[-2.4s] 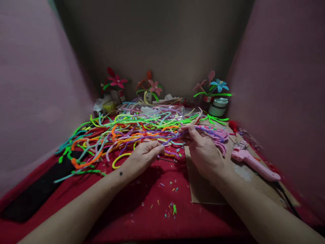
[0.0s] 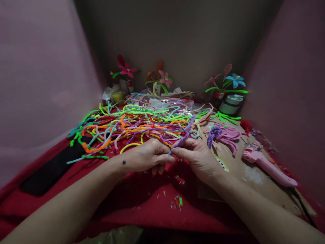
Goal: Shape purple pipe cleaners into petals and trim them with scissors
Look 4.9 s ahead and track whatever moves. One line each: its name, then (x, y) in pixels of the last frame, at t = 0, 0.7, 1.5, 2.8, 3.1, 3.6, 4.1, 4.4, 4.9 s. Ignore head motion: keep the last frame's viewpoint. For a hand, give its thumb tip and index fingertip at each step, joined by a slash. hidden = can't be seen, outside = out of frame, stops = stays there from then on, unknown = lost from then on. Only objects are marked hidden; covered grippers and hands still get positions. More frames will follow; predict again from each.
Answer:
purple pipe cleaner: (186, 135) (195, 131) (210, 137) (219, 144) (220, 143) (221, 140) (234, 137) (230, 134) (231, 140)
right hand: (173, 149)/(172, 149) (180, 142)/(181, 142) (175, 149)/(175, 153) (177, 150)/(183, 160) (178, 152)/(185, 160) (179, 152)/(179, 158) (176, 154)/(178, 162) (179, 153)/(181, 160) (178, 153)/(180, 159)

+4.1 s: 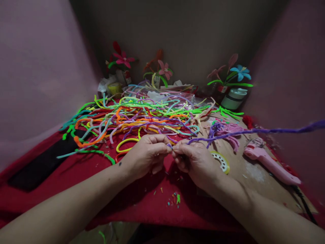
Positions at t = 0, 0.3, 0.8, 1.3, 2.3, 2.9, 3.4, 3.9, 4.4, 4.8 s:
purple pipe cleaner: (239, 133) (235, 129) (236, 136) (235, 133) (225, 167) (213, 177) (212, 179) (211, 179) (222, 165) (223, 163)
left hand: (171, 150)/(171, 151) (164, 150)/(163, 156) (172, 149)/(174, 152) (169, 151)/(168, 155) (161, 138)/(158, 144) (170, 148)/(168, 149) (168, 152)/(167, 152) (167, 153)/(167, 160) (163, 139)/(161, 143) (172, 145)/(168, 153)
right hand: (174, 150)/(176, 158) (177, 149)/(180, 156) (177, 149)/(178, 155) (174, 150)/(178, 161) (177, 145)/(178, 155) (173, 149)/(169, 148) (172, 152)/(166, 154) (172, 154)/(167, 155) (176, 145)/(174, 149) (175, 145)/(170, 146)

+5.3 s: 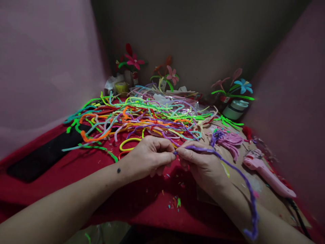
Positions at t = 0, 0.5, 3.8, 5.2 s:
purple pipe cleaner: (229, 163) (202, 136) (222, 142) (206, 140)
scissors with red and yellow handles: (133, 144) (133, 144) (149, 160) hidden
left hand: (176, 157)/(174, 164) (170, 155)/(169, 161) (132, 166)/(149, 158) unknown
right hand: (179, 150)/(180, 155) (177, 151)/(177, 153) (185, 150)/(184, 148) (185, 146)/(186, 147)

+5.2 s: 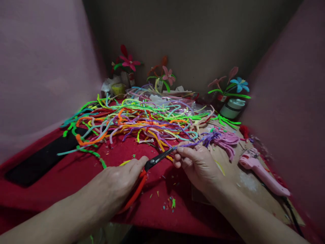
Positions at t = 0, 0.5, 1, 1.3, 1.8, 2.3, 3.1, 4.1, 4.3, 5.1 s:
purple pipe cleaner: (198, 142) (197, 143) (195, 142) (194, 146) (186, 146) (187, 146) (183, 143) (171, 132) (169, 128) (177, 134)
scissors with red and yellow handles: hidden (146, 167) (150, 156) (157, 141) (162, 142) (163, 148) (158, 142) (158, 137) (157, 136) (155, 139)
right hand: (177, 148)/(179, 149) (177, 150)/(178, 150) (175, 151)/(176, 150) (172, 154)/(174, 154) (169, 155)/(169, 159) (172, 152)/(172, 156) (168, 157)/(172, 161) (167, 162)/(168, 163) (168, 159)/(170, 161) (163, 169)/(167, 167)

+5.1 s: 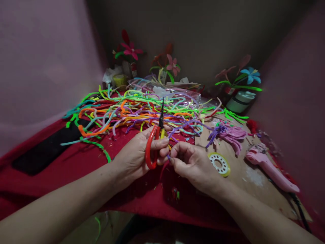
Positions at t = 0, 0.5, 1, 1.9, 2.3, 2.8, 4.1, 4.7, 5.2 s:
purple pipe cleaner: (183, 126) (185, 135) (178, 124) (170, 119) (192, 127) (198, 132) (203, 127) (210, 127) (209, 129)
scissors with red and yellow handles: (160, 130) (159, 132) (158, 125) (158, 123) (169, 135) (163, 133) hidden (169, 145) (168, 144)
left hand: (170, 141)/(169, 131) (169, 144)/(169, 133) (169, 139)/(169, 127) (168, 136)/(167, 132) (180, 152)/(175, 132) (175, 149)/(167, 133) unknown
right hand: (168, 161)/(172, 160) (170, 174)/(169, 176) (166, 153)/(165, 164) (158, 176)/(162, 183) (176, 142)/(177, 148) (188, 133)/(188, 136) (198, 126)/(200, 128) (199, 126)/(198, 128) (200, 126)/(195, 129)

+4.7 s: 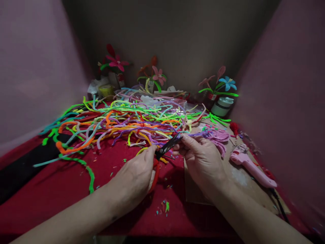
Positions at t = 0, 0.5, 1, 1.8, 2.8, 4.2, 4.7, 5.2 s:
purple pipe cleaner: (192, 136) (191, 137) (190, 137) (183, 140) (173, 141) (219, 135) (211, 117) (207, 119)
scissors with red and yellow handles: (157, 155) (156, 154) (156, 152) (147, 138) (153, 145) (143, 142) (146, 149) (154, 160)
left hand: (150, 165)/(159, 149) (148, 164)/(155, 145) (144, 161)/(154, 145) (151, 151)/(151, 134) (163, 156)/(160, 142) (138, 155)/(147, 134) (138, 167)/(153, 141) (147, 172)/(157, 150)
right hand: (182, 135)/(181, 137) (182, 135)/(178, 138) (181, 137)/(179, 139) (178, 139)/(179, 143) (167, 148)/(168, 153) (176, 147)/(176, 145) (178, 141)/(180, 139) (179, 140)/(182, 139)

